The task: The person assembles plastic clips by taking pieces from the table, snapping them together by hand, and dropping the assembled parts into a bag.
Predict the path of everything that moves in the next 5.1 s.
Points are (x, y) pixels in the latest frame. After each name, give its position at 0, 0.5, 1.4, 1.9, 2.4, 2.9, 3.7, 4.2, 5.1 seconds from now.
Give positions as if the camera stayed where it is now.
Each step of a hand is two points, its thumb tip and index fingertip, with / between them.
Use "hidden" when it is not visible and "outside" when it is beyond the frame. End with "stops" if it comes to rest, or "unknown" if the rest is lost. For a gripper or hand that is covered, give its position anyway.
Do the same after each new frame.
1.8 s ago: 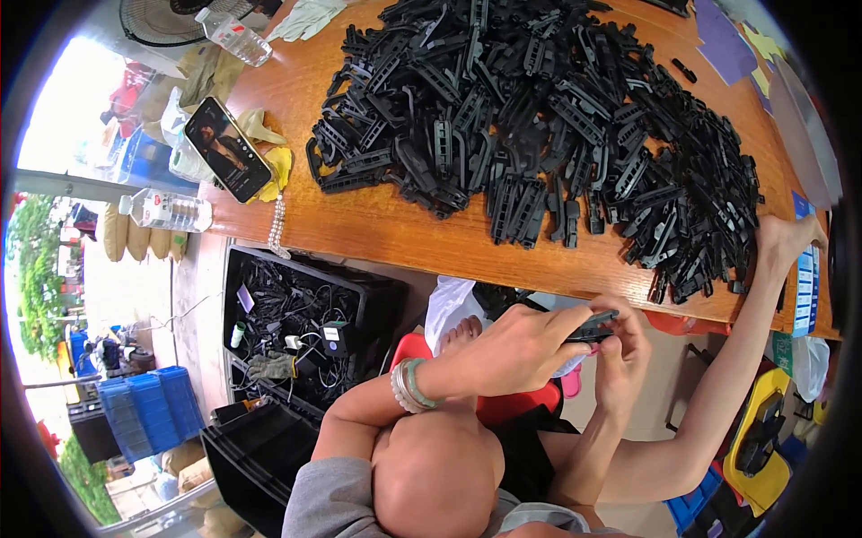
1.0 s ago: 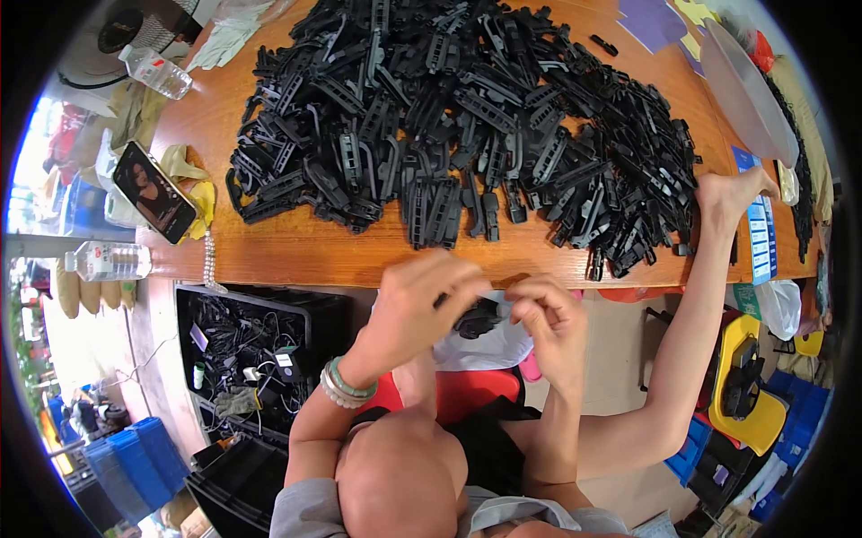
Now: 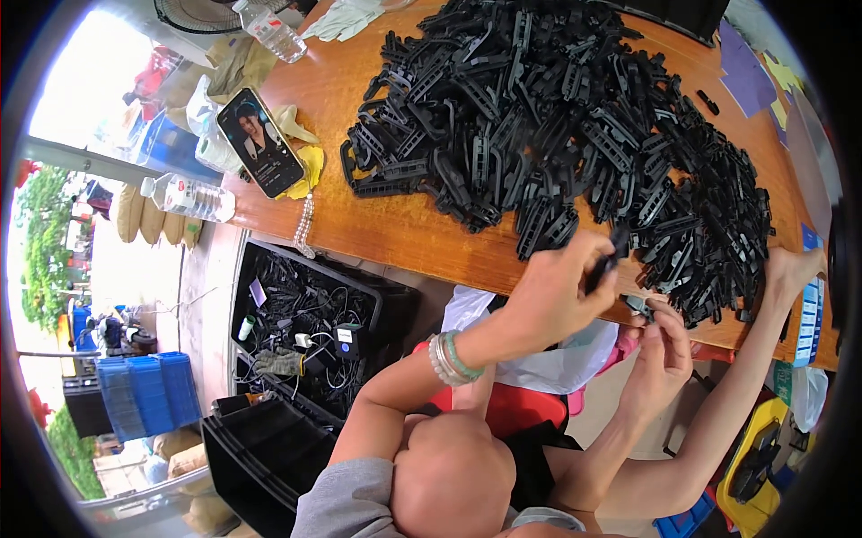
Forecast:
long black clip body: (605, 266) (610, 314) (611, 320) (615, 329) (620, 340) (605, 333) (602, 330) (598, 325) (591, 330)
small black clip lever: (638, 307) (621, 326) (608, 335) (621, 344) (629, 356) (609, 346) (605, 342) (601, 336) (594, 336)
left hand: (603, 273)/(604, 251) (614, 332)/(621, 310) (598, 348)/(604, 310) (600, 359)/(610, 318) (607, 371)/(619, 325) (595, 353)/(606, 323) (589, 348)/(605, 318) (586, 346)/(598, 312) (576, 345)/(593, 313)
right hand: (647, 322)/(652, 309) (617, 337)/(624, 319) (615, 339)/(622, 330) (619, 344)/(638, 312) (638, 366)/(629, 317) (611, 341)/(620, 315) (611, 339)/(610, 322) (607, 336)/(610, 314) (591, 336)/(605, 313)

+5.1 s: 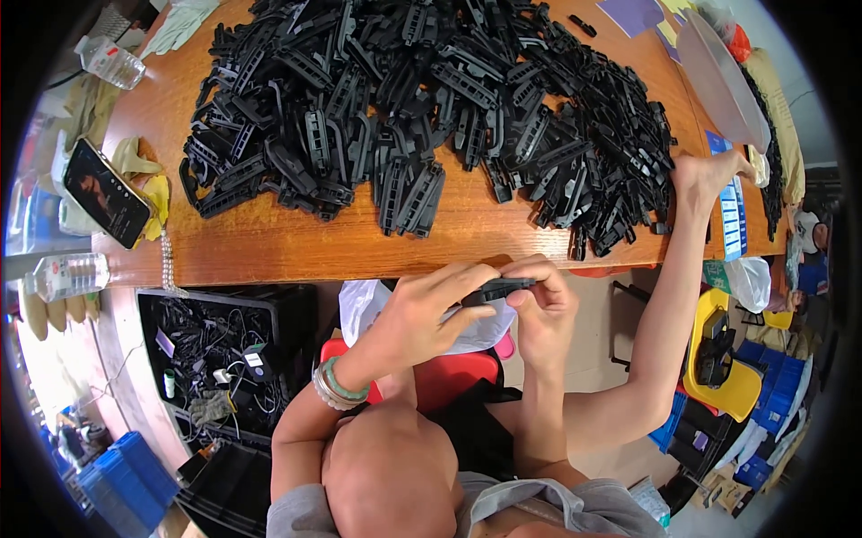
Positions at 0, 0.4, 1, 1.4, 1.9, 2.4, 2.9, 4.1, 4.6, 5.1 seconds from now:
long black clip body: hidden hidden hidden (499, 236) (514, 276) (518, 297) (510, 296) hidden hidden hidden
small black clip lever: hidden hidden (496, 231) (500, 283) (516, 294) (526, 311) (518, 307) hidden hidden hidden
long black clip body: hidden hidden hidden hidden hidden hidden hidden hidden (496, 247) (507, 278)
small black clip lever: hidden hidden hidden hidden hidden hidden hidden (535, 245) (507, 286) (518, 292)
left hand: (485, 310)/(493, 272) (456, 273)/(454, 254) (567, 143)/(550, 136) (484, 235)/(481, 226) (510, 312)/(510, 266) (507, 325)/(514, 281) (509, 325)/(505, 286) (536, 188)/(524, 179) (489, 256)/(499, 236) (506, 305)/(508, 259)
right hand: (498, 295)/(507, 267) (479, 296)/(479, 282) (488, 223)/(504, 198) (519, 296)/(513, 273) (517, 297)/(530, 280) (515, 316)/(528, 275) (512, 306)/(518, 274) (536, 258)/(548, 254) (529, 293)/(536, 271) (521, 297)/(527, 283)

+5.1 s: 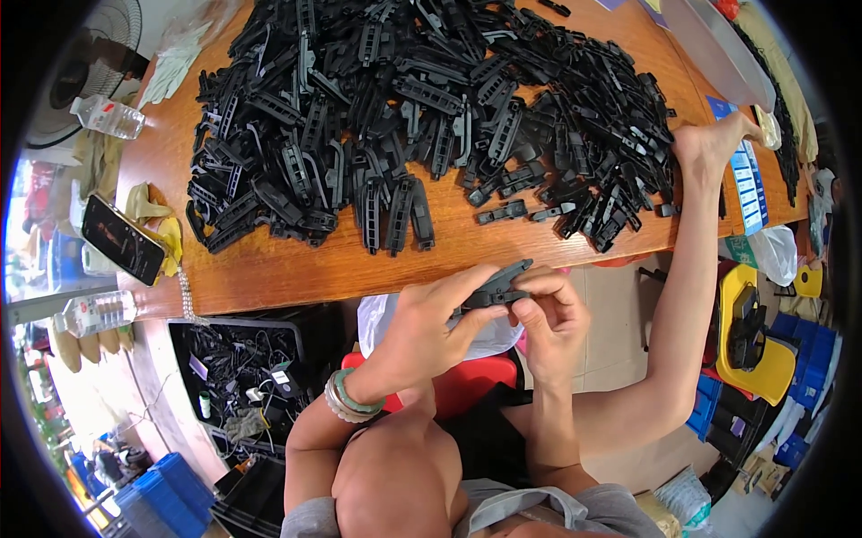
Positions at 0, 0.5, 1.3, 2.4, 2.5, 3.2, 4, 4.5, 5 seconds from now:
long black clip body: (496, 284) (507, 301) hidden hidden hidden hidden hidden hidden hidden
long black clip body: (422, 215) (422, 215) (409, 195) (496, 277) (494, 276) (523, 300) (506, 303) (505, 302) (504, 309)
small black clip lever: (501, 213) (501, 213) (495, 212) (516, 289) (515, 288) (537, 308) (517, 314) (515, 313) (509, 317)
left hand: (497, 312)/(494, 265) (509, 329)/(509, 282) (434, 222)/(416, 214) (495, 279)/(503, 260) (496, 283)/(501, 258) (516, 325)/(512, 280) (508, 332)/(501, 293) (502, 327)/(498, 288) (494, 325)/(498, 291)
right hand: (512, 302)/(518, 287) (517, 305)/(526, 273) (492, 238)/(496, 218) (522, 299)/(524, 279) (521, 298)/(524, 278) (535, 307)/(546, 268) (511, 320)/(520, 272) (508, 315)/(518, 277) (505, 313)/(514, 286)

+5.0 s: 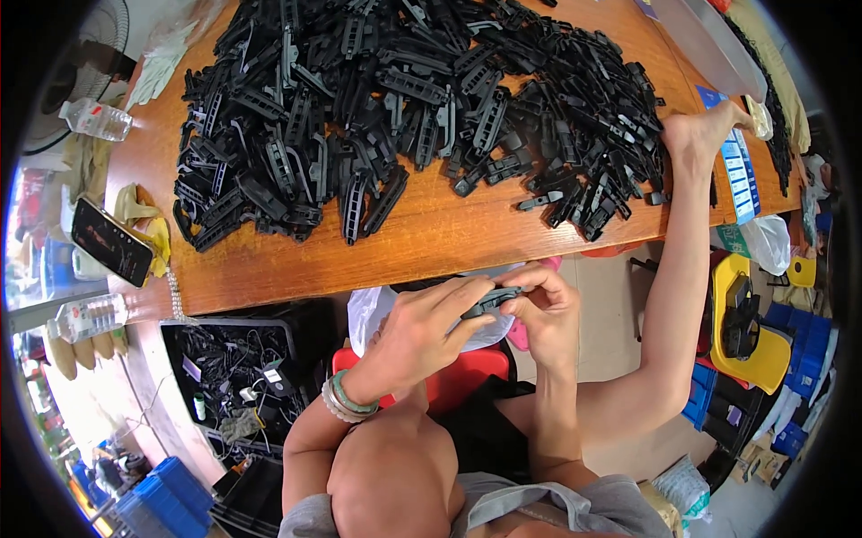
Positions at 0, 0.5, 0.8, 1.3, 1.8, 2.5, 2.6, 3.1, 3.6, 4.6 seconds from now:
small black clip lever: hidden hidden hidden (533, 223) (559, 227) (502, 312) (495, 316) (506, 303) (500, 309) hidden
left hand: (482, 316)/(486, 282) (512, 94)/(514, 60) (516, 116)/(498, 83) (477, 173)/(457, 165) (453, 168)/(450, 161) (463, 299)/(479, 272) (463, 283)/(481, 262) (491, 323)/(484, 272) (494, 326)/(488, 280) (372, 252)/(380, 227)
right hand: (494, 305)/(502, 277) (524, 216)/(528, 192) (487, 236)/(500, 215) (525, 231)/(533, 217) (575, 239)/(566, 233) (512, 314)/(518, 297) (508, 313)/(515, 298) (502, 303)/(511, 290) (503, 303)/(508, 269) (503, 254)/(511, 244)

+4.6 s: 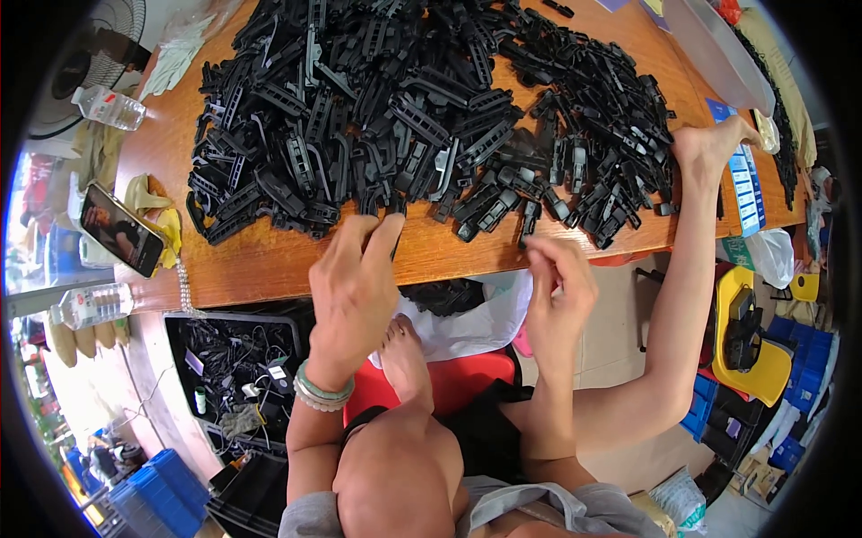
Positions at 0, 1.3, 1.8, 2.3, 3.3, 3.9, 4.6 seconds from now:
long black clip body: (393, 229) (499, 280) (496, 289) (503, 294) (503, 298) hidden hidden
small black clip lever: (528, 225) (521, 286) (507, 305) (516, 306) (512, 305) hidden hidden
long black clip body: (362, 229) (362, 229) (362, 229) (362, 229) (362, 229) (360, 228) (474, 262)
small black clip lever: hidden hidden hidden hidden hidden (479, 217) (483, 288)
left hand: (387, 252)/(396, 227) (499, 299)/(504, 267) (493, 323)/(491, 276) (497, 327)/(491, 277) (498, 322)/(497, 282) (370, 233)/(350, 219) (447, 264)/(457, 261)
right hand: (515, 259)/(523, 248) (520, 285)/(524, 279) (504, 309)/(512, 260) (507, 314)/(512, 263) (506, 300)/(516, 281) (489, 214)/(484, 199) (482, 298)/(482, 282)

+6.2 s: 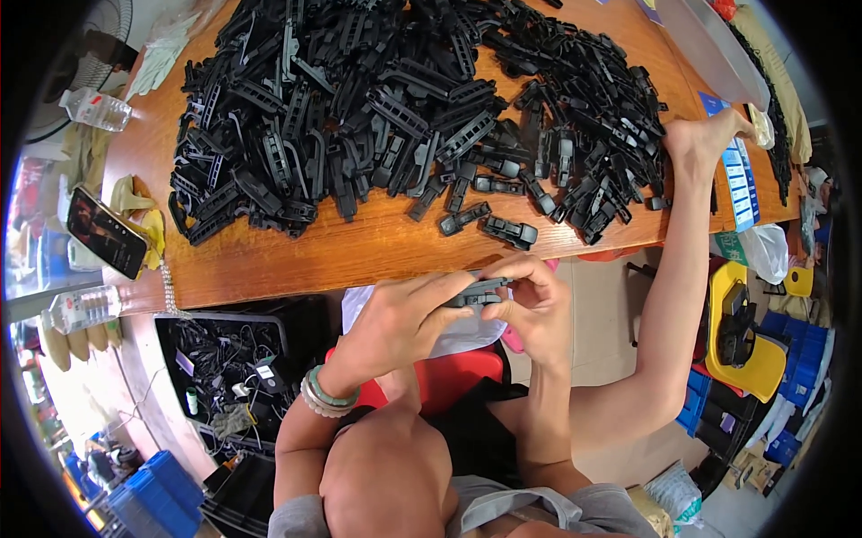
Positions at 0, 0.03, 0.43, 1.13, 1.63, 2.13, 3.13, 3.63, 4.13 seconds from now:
long black clip body: (466, 134) (466, 134) (466, 134) (459, 123) (430, 220) (477, 263) (491, 292) (464, 298) hidden
small black clip lever: (509, 231) (509, 231) (509, 231) (504, 232) (557, 240) (487, 281) (497, 301) (478, 299) hidden
small black clip lever: hidden hidden hidden hidden (498, 228) (498, 228) (498, 228) (498, 228) (518, 226)
left hand: (461, 313)/(468, 277) (461, 312)/(468, 277) (442, 268)/(439, 247) (445, 148)/(437, 146) (418, 233)/(425, 214) (455, 264)/(470, 250) (477, 313)/(486, 275) (448, 279)/(452, 251) (429, 166)/(417, 163)
right hand: (475, 308)/(490, 276) (475, 309)/(489, 276) (469, 308)/(476, 286) (495, 238)/(509, 218) (519, 242)/(540, 216) (497, 286)/(497, 267) (492, 301)/(504, 274) (473, 311)/(477, 288) (513, 237)/(526, 208)

